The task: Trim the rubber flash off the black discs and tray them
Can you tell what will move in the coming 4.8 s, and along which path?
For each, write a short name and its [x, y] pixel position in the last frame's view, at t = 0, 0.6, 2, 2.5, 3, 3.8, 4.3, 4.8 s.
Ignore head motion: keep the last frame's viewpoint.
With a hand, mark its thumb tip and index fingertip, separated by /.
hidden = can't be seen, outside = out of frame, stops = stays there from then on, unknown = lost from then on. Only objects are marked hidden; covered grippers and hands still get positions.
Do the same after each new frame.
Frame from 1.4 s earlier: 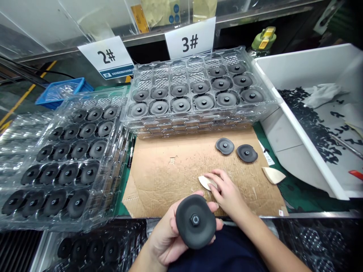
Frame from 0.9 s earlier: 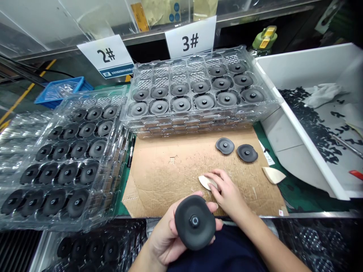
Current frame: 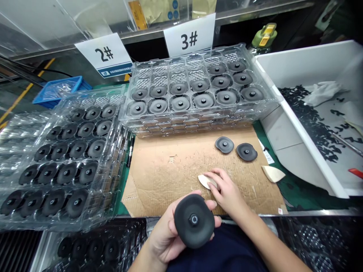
black rubber disc with metal center: [194, 221] [188, 202] hidden [173, 165] [176, 177] [178, 190] stops
black rubber disc with metal center: [225, 145] [225, 145] [225, 145] [225, 145] [225, 145] [225, 145] [224, 144] [217, 141]
black rubber disc with metal center: hidden hidden hidden outside [278, 85] [200, 146] stops
left hand: [185, 226]/[200, 193] [174, 206]/[190, 183] unknown
right hand: [212, 183]/[204, 175] [211, 182]/[203, 174] outside unknown

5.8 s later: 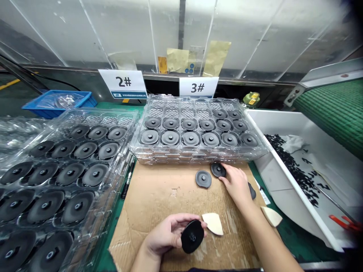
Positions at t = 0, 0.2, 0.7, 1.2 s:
black rubber disc with metal center: [203, 179] [203, 179] [203, 179] [196, 170]
right hand: [223, 175]/[221, 165] [223, 175]/[221, 165] [206, 185]/[207, 171] [198, 175]/[198, 167]

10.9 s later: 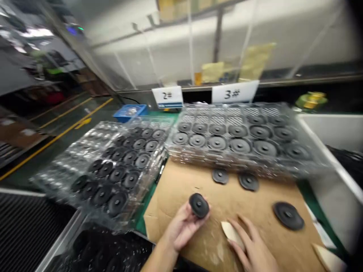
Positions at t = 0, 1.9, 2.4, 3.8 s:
black rubber disc with metal center: [199, 205] hidden [231, 262] [229, 256]
cream wedge-shaped sponge: [233, 235] [222, 254] [242, 238] [243, 245]
right hand: [232, 240]/[230, 225] [251, 266]/[228, 252] [245, 248]/[238, 225] [262, 268]/[239, 244]

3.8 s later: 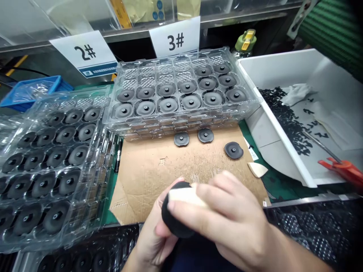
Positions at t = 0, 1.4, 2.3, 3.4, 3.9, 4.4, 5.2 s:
black rubber disc with metal center: [179, 211] [186, 217] [174, 199] [189, 205] hidden hidden [176, 193]
cream wedge-shaped sponge: [186, 198] [165, 209] [182, 221] [206, 167] [180, 225] [164, 203] [159, 198]
left hand: [168, 212]/[181, 181] [173, 219]/[186, 184] [167, 206]/[173, 181] [170, 207]/[190, 183] unknown
right hand: [203, 209]/[181, 200] [198, 207]/[176, 203] [180, 221]/[162, 213] [213, 169]/[201, 160] [207, 226]/[185, 220] [185, 217]/[169, 217] [182, 213]/[162, 199]

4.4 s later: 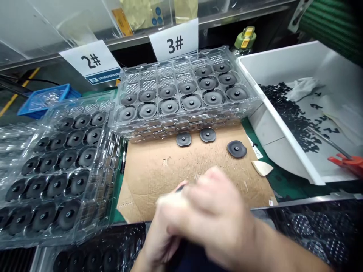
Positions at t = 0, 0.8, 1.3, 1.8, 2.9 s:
black rubber disc with metal center: hidden [177, 192] [182, 204] [188, 220] [207, 196]
cream wedge-shaped sponge: [163, 201] [161, 196] [200, 206] [164, 206] [200, 173]
left hand: [180, 206]/[184, 186] [171, 197]/[175, 178] [182, 209]/[180, 179] [187, 217]/[194, 190] [211, 214]/[179, 171]
right hand: [182, 213]/[168, 214] [181, 210]/[161, 197] [208, 211]/[188, 201] [193, 207]/[170, 211] [228, 195]/[222, 184]

